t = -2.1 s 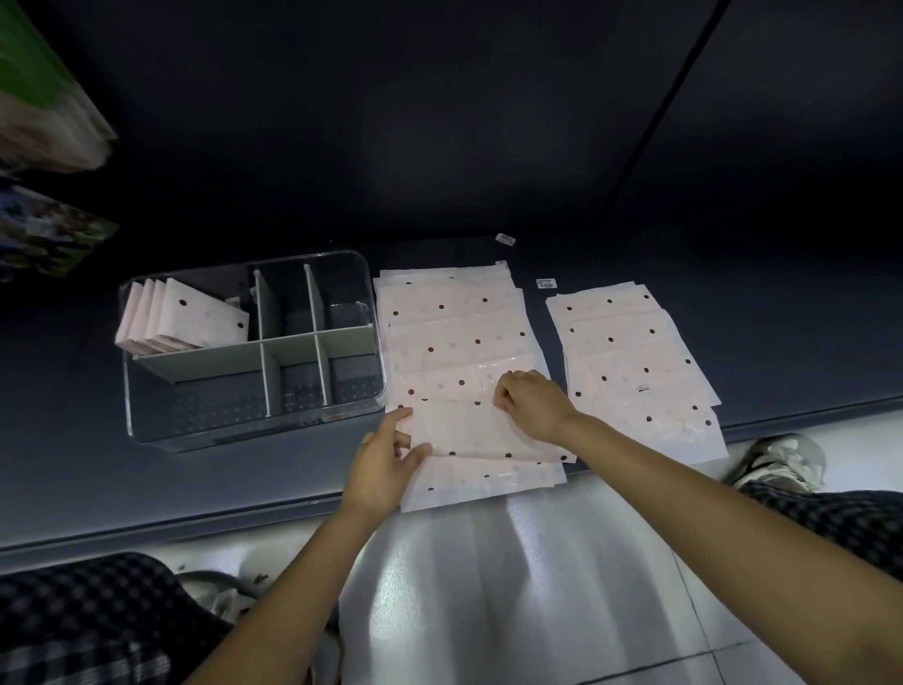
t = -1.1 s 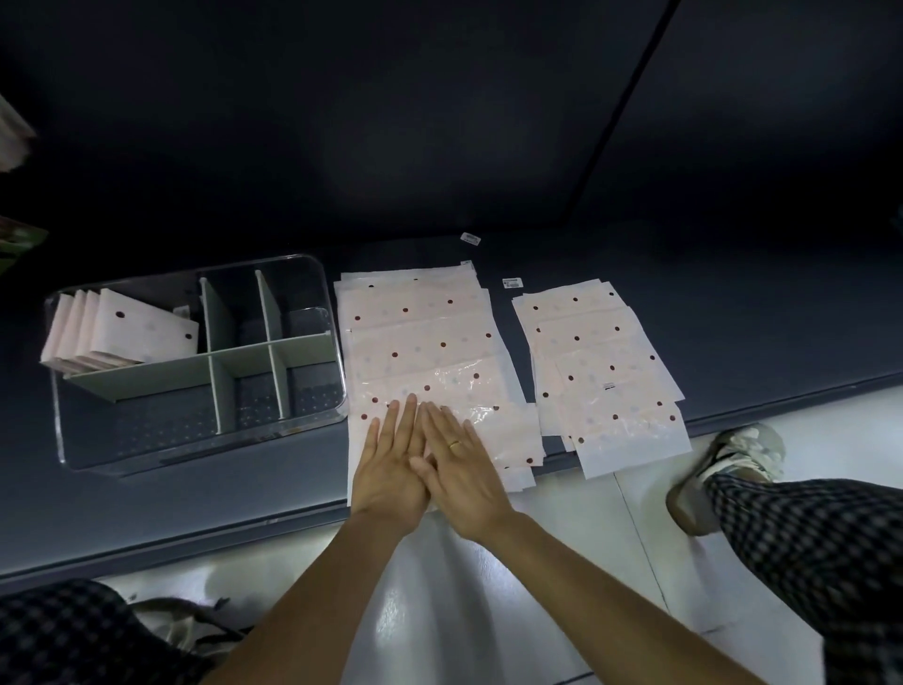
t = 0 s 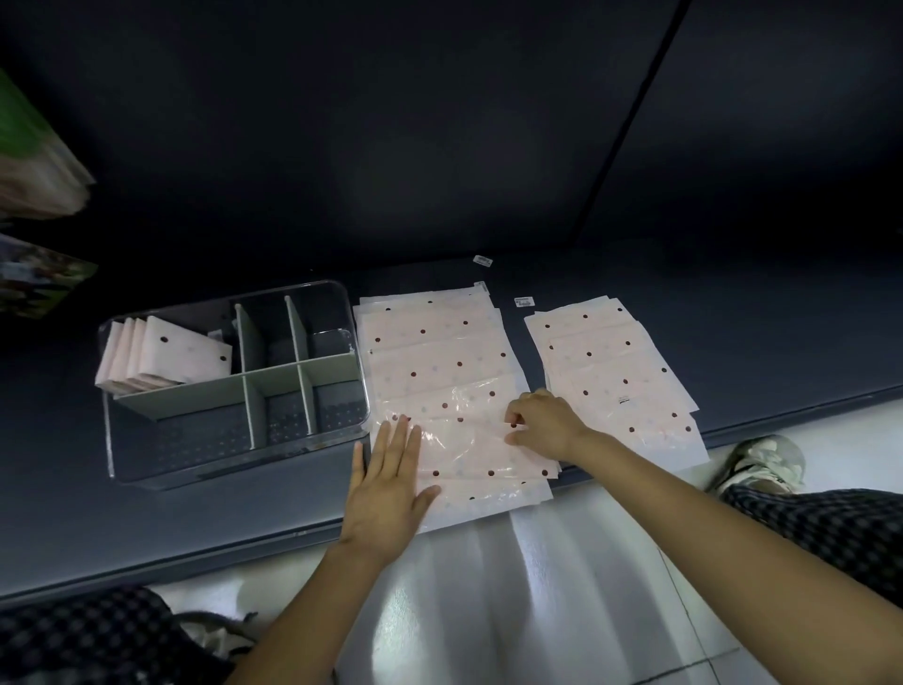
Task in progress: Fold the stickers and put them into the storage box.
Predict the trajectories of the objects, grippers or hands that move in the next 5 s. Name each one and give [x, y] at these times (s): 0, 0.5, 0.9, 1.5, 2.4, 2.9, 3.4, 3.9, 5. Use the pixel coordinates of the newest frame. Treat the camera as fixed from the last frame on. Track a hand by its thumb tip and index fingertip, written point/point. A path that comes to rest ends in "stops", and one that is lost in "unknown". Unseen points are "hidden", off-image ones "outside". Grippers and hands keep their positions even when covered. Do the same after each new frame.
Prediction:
pink polka-dot plastic bag: [473, 449] [480, 454] [473, 475] [465, 451] [460, 430] [458, 431] [459, 435] [458, 433] [191, 327]
left hand: [437, 475]/[411, 419] [467, 508]/[464, 444] [432, 535]/[450, 492] [450, 486]/[447, 475] [484, 496]/[467, 438] [464, 529]/[463, 459] [451, 525]/[456, 464] [458, 497]/[459, 458] [139, 380]/[129, 361]
right hand: [504, 432]/[508, 421] [497, 460]/[488, 456] [539, 483]/[534, 481] [480, 464]/[479, 469] [472, 429]/[497, 442] [465, 451]/[472, 428] [485, 499]/[480, 466] [507, 473]/[491, 466] [221, 314]/[219, 321]

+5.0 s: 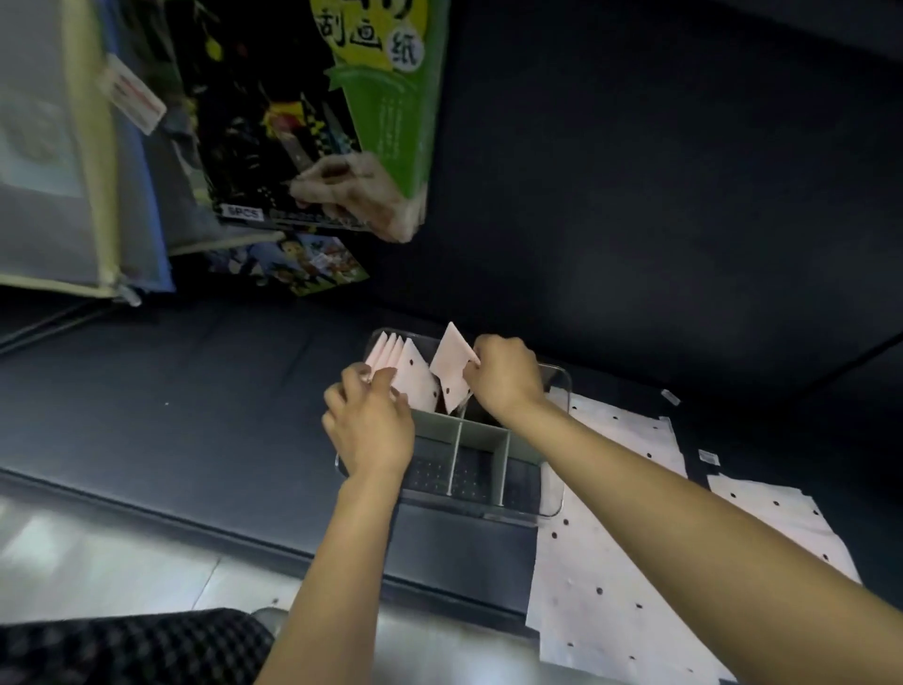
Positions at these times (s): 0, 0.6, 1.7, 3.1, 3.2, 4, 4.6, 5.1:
pink polka-dot plastic bag: [453, 366] [419, 380] [436, 383] stops
pink polka-dot plastic bag: [614, 551] [614, 551] [615, 542] [612, 524] [610, 524] [620, 531] [615, 529] [614, 523]
left hand: [395, 392]/[389, 371] [401, 396]/[400, 380] [596, 660]/[603, 598] [616, 611]/[618, 548] [616, 619]/[619, 553] [618, 627]/[622, 566] [611, 625]/[572, 556] [618, 625]/[605, 558]
right hand: [481, 365]/[476, 370] [424, 374]/[416, 396] [684, 677]/[675, 635] [657, 479]/[651, 482] [656, 479]/[649, 480] [656, 667]/[669, 594] [701, 561]/[720, 548] [699, 529]/[704, 555]

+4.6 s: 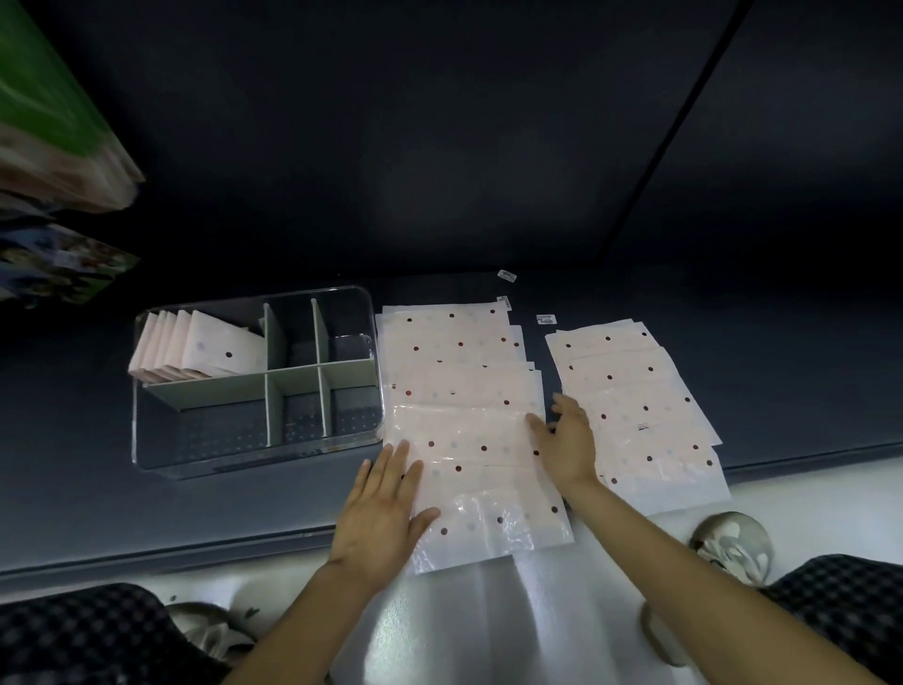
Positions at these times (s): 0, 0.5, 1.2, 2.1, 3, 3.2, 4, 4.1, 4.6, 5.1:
pink polka-dot plastic bag: [466, 415] [467, 409] [464, 410] [465, 431] [466, 486] [467, 476] [468, 467] stops
left hand: [439, 501]/[417, 454] [456, 497]/[444, 445] [464, 506]/[451, 446] [456, 497]/[451, 444] [429, 502]/[406, 517] [425, 500]/[403, 522] [472, 531]/[465, 462] [477, 537]/[474, 468] [467, 541]/[475, 479] [467, 530]/[464, 487]
right hand: [531, 415]/[552, 397] [535, 387]/[540, 408] [543, 384]/[548, 391] [486, 460]/[478, 446] [504, 510]/[505, 500] [491, 452]/[497, 458] [480, 427]/[488, 430] [481, 427]/[488, 416] [502, 487]/[515, 433] [583, 512]/[552, 488]

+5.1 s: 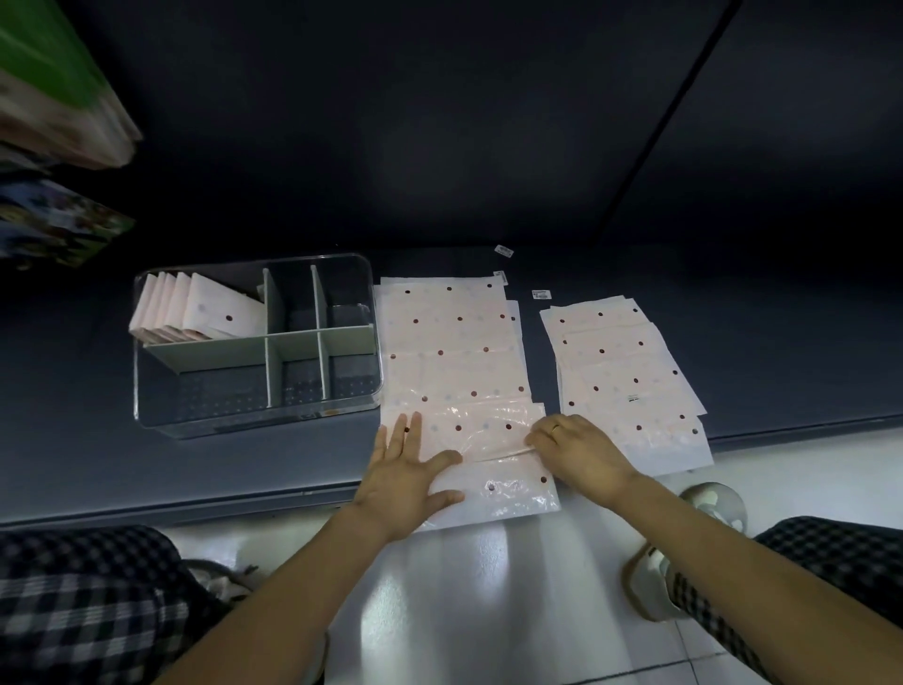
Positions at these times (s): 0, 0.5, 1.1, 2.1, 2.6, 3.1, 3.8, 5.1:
pink polka-dot plastic bag: [466, 434] [490, 404] [499, 396] [470, 432] [433, 373] [263, 274] [230, 309] [251, 305]
pink polka-dot plastic bag: [454, 380] [454, 380] [454, 380] [454, 380] [454, 380] [454, 380] [454, 380] [464, 429]
left hand: [461, 490]/[458, 452] [475, 386]/[484, 404] [465, 389]/[468, 386] [456, 362]/[461, 378] [398, 379]/[398, 380] [188, 309]/[164, 298] [177, 314]/[160, 306] [439, 523]/[458, 484]
right hand: [571, 476]/[543, 453] [530, 351]/[551, 323] [517, 387]/[512, 393] [524, 368]/[498, 354] [444, 352]/[441, 365] [270, 270]/[271, 266] [217, 281]/[228, 302] [543, 512]/[511, 471]

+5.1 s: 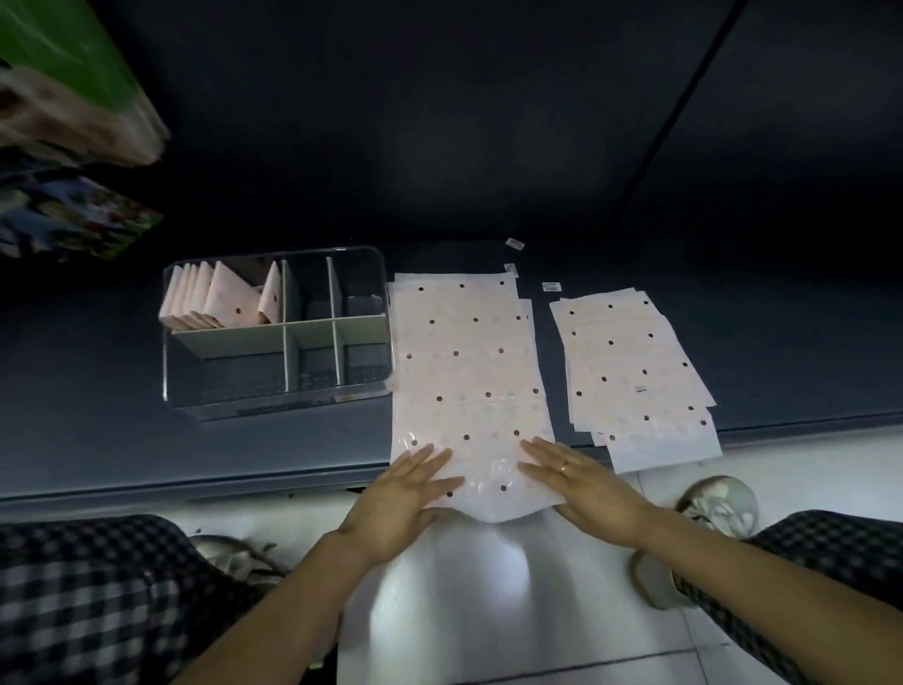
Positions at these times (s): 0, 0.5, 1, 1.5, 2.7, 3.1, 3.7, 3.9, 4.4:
pink polka-dot plastic bag: [468, 410] [491, 380] [459, 343] [458, 341] [465, 362] [466, 395] [465, 389] [462, 380] [463, 379]
left hand: [447, 505]/[466, 468] [432, 386]/[434, 365] [466, 448]/[456, 393] [473, 465]/[465, 416] [439, 444]/[431, 414] [426, 453]/[432, 438] [420, 421]/[408, 406] [427, 422]/[414, 392] [480, 444]/[457, 384]
right hand: [549, 497]/[518, 457] [538, 374]/[540, 388] [516, 334]/[524, 345] [486, 402]/[485, 376] [521, 437]/[509, 424] [512, 440]/[511, 443] [500, 384]/[499, 394] [504, 379]/[495, 388] [509, 381]/[495, 389]

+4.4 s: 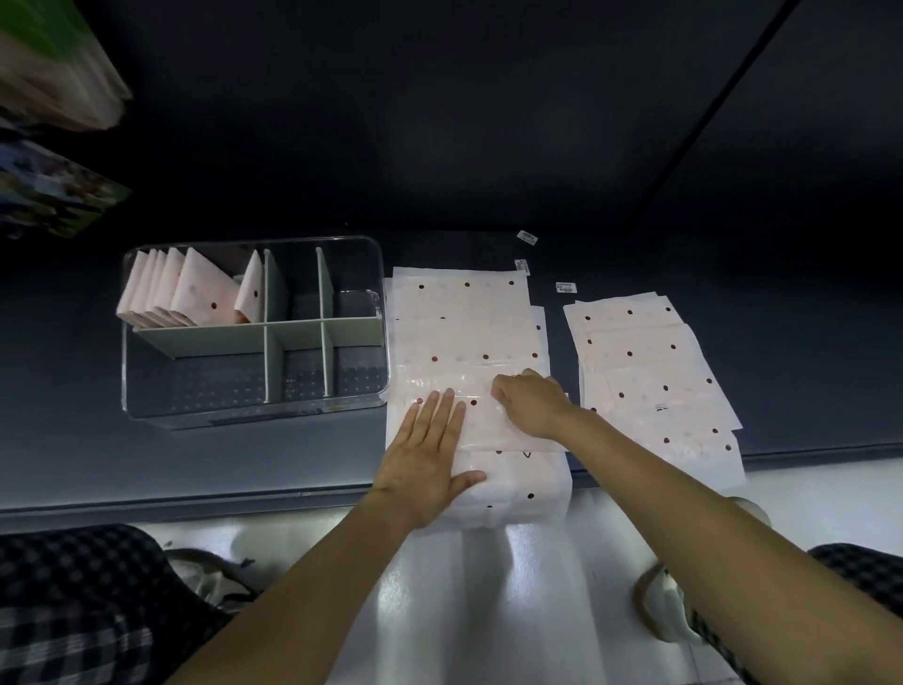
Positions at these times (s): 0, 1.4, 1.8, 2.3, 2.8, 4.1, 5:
pink polka-dot plastic bag: [477, 424] [483, 422] [509, 453] [484, 464] [476, 434] [476, 425] [393, 346]
left hand: [484, 468]/[460, 397] [462, 482]/[469, 426] [477, 486]/[482, 423] [444, 507]/[466, 472] [449, 473]/[443, 471] [471, 505]/[477, 438] [375, 353]/[371, 358]
right hand: [518, 394]/[501, 401] [522, 410]/[526, 396] [531, 447]/[539, 448] [543, 496]/[516, 456] [488, 451]/[518, 467] [499, 496]/[494, 480] [408, 337]/[425, 343]

